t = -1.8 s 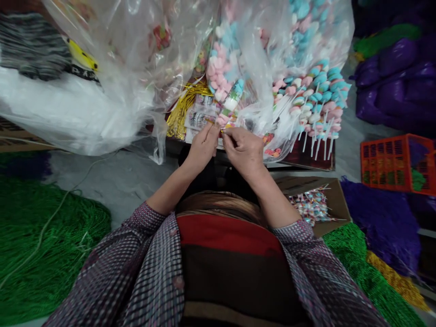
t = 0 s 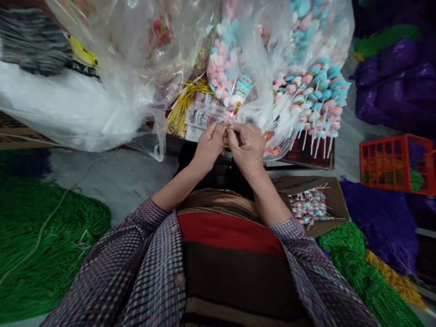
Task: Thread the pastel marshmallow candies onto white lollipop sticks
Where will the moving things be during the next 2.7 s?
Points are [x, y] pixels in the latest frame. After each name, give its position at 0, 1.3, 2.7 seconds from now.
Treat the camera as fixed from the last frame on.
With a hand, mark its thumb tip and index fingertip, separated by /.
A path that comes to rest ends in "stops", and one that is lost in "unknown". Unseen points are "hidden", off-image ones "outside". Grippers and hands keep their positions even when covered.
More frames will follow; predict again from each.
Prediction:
wrapped marshmallow lollipop: [236, 102] [238, 90] [250, 69]
left hand: [225, 120]/[222, 135] [217, 117]/[233, 131] [259, 60]/[248, 78]
right hand: [228, 128]/[224, 133] [236, 119]/[235, 122] [268, 95]/[266, 103]

